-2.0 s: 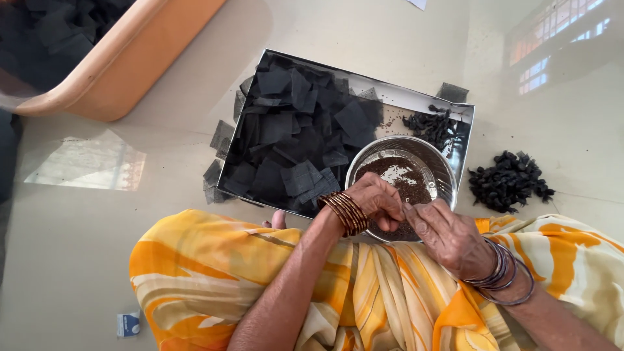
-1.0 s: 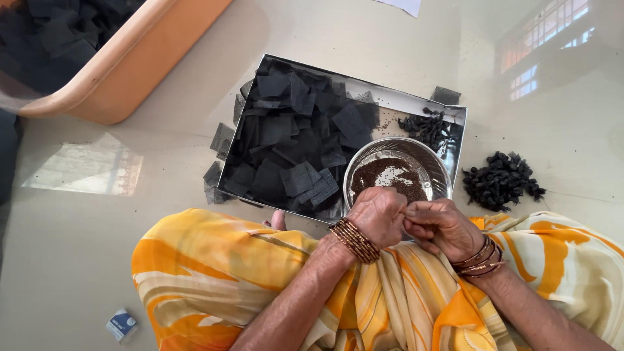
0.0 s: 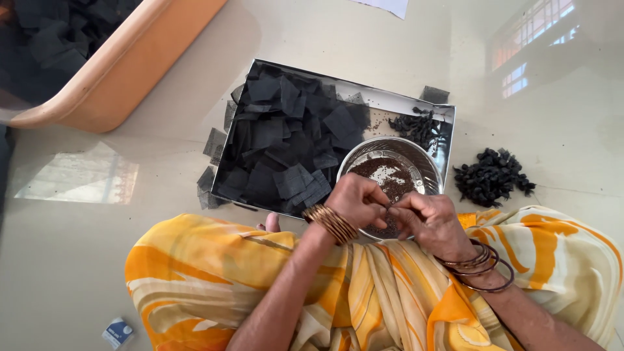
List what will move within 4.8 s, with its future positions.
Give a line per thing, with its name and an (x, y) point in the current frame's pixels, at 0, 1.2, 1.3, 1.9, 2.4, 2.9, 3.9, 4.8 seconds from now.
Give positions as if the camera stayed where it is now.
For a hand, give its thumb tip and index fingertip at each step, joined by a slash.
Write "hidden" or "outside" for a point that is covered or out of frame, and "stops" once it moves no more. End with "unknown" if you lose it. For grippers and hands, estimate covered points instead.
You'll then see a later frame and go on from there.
black mesh fabric square: hidden hidden hidden (337, 171) (364, 173) (370, 174) hidden hidden
left hand: (384, 212)/(389, 207) (325, 179)/(321, 165) (323, 172)/(316, 153) (333, 167)/(335, 163) (358, 160)/(366, 171) (362, 168)/(375, 160) (276, 133)/(278, 140) (351, 133)/(353, 124)
right hand: (391, 211)/(394, 211) (433, 121)/(440, 138) (433, 122)/(439, 138) (362, 222)/(358, 205) (378, 215)/(373, 214) (373, 227)/(376, 217) (385, 200)/(381, 199) (382, 204)/(385, 198)

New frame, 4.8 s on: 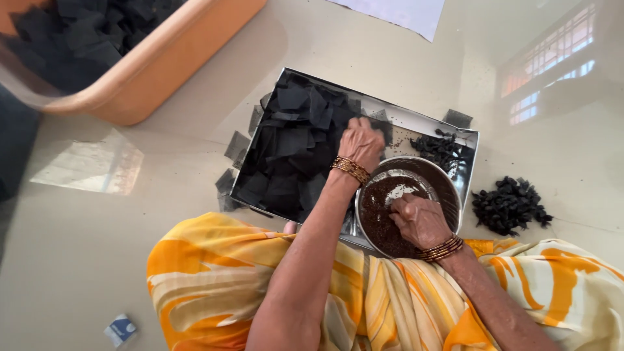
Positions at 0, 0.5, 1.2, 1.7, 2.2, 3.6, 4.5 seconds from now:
black mesh fabric piece: (357, 135) (353, 134) (372, 187) (391, 202) (397, 202) (400, 202) (395, 204)
left hand: (368, 142)/(371, 133) (355, 130)/(361, 132) (373, 176)/(379, 178) (389, 206)/(396, 203) (391, 207)/(383, 205) (387, 201)/(394, 197) (380, 194)/(381, 196)
right hand: (394, 215)/(397, 210) (385, 230)/(387, 214) (400, 210)/(397, 208) (402, 206)/(396, 200) (424, 191)/(417, 187) (413, 201)/(409, 196) (417, 194)/(410, 197)

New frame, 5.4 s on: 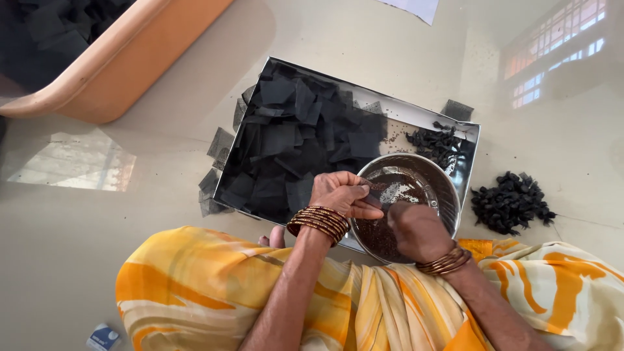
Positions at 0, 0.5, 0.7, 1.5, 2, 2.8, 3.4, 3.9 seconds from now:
black mesh fabric piece: (372, 196) (389, 198) (392, 199) (392, 195) (390, 196) (392, 197) (392, 199) (393, 194)
left hand: (367, 184)/(369, 187) (376, 190)/(377, 194) (378, 190)/(379, 196) (375, 186)/(377, 183) (368, 192)/(379, 185) (381, 194)/(381, 189) (378, 193)/(381, 191) (375, 188)/(381, 183)
right hand: (400, 228)/(396, 224) (406, 192)/(405, 186) (427, 182)/(434, 188) (416, 195)/(407, 188) (417, 194)/(405, 189) (405, 200)/(402, 197) (407, 202)/(402, 203) (413, 197)/(406, 191)

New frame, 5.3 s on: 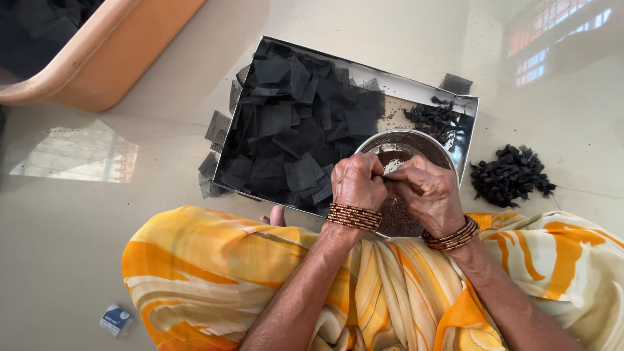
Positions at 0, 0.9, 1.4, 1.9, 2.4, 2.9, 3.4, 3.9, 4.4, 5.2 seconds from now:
black mesh fabric piece: (386, 178) (384, 182) (391, 178) (390, 177) (390, 178) (391, 170) (407, 172) (413, 177) (409, 175) (412, 194)
left hand: (376, 177)/(379, 173) (370, 178)/(379, 173) (384, 175)/(388, 170) (386, 174)/(389, 170) (384, 179)/(386, 171) (395, 175)/(396, 163) (405, 183)/(406, 163) (408, 183)/(411, 173) (410, 184)/(403, 178) (408, 197)/(403, 196)
right hand: (392, 183)/(389, 176) (390, 182)/(387, 175) (397, 179)/(388, 167) (398, 177)/(387, 167) (393, 186)/(392, 173) (404, 168)/(397, 164) (415, 170)/(414, 163) (412, 191)/(413, 167) (408, 189)/(411, 176) (438, 208)/(417, 179)

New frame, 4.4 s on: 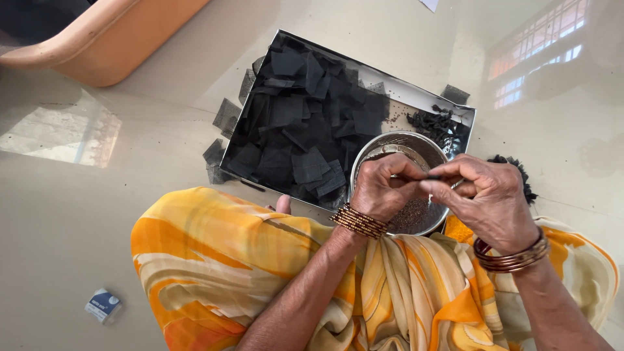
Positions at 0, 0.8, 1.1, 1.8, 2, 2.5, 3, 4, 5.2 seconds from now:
black mesh fabric piece: (427, 177) (428, 196) (433, 205) (414, 191) (412, 193) (424, 200) (416, 185) stops
left hand: (426, 186)/(420, 180) (424, 199)/(419, 198) (429, 216)/(430, 214) (406, 196)/(408, 196) (403, 202)/(406, 199) (411, 198)/(415, 201) (399, 187)/(407, 184) (401, 184)/(403, 187) (396, 181)/(399, 186)
right hand: (427, 191)/(430, 178) (453, 211)/(436, 181) (449, 214)/(442, 206) (426, 214)/(419, 191) (425, 209)/(415, 193) (425, 202)/(422, 212) (421, 202)/(421, 185) (418, 205)/(408, 189) (420, 195)/(420, 200)

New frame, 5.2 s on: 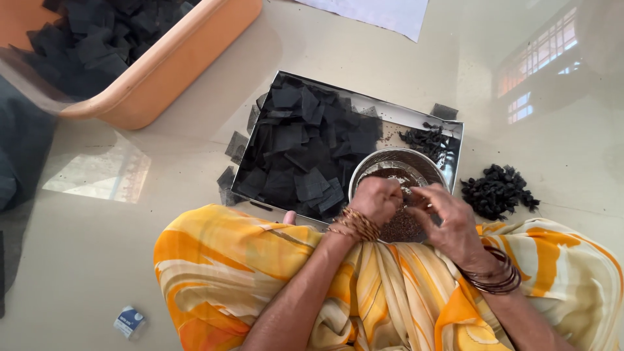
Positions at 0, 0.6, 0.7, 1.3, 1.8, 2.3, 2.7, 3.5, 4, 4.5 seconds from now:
black mesh fabric piece: (406, 196) (410, 206) (417, 207) (403, 206) (415, 209) (402, 205) (405, 210) (407, 200) (407, 212) (406, 213)
left hand: (389, 195)/(392, 200) (400, 208)/(403, 210) (399, 207)/(407, 209) (396, 205)/(393, 209) (399, 209)/(409, 213) (398, 205)/(398, 208) (399, 212)/(398, 215) (402, 203)/(401, 208) (403, 224)/(409, 221) (402, 212)/(403, 208)
right hand: (409, 206)/(411, 211) (413, 211)/(412, 216) (418, 207)/(418, 217) (416, 217)/(404, 200) (416, 212)/(414, 219) (418, 218)/(405, 197) (420, 225)/(406, 204) (411, 206)/(409, 199) (417, 212)/(419, 210) (409, 214)/(409, 222)

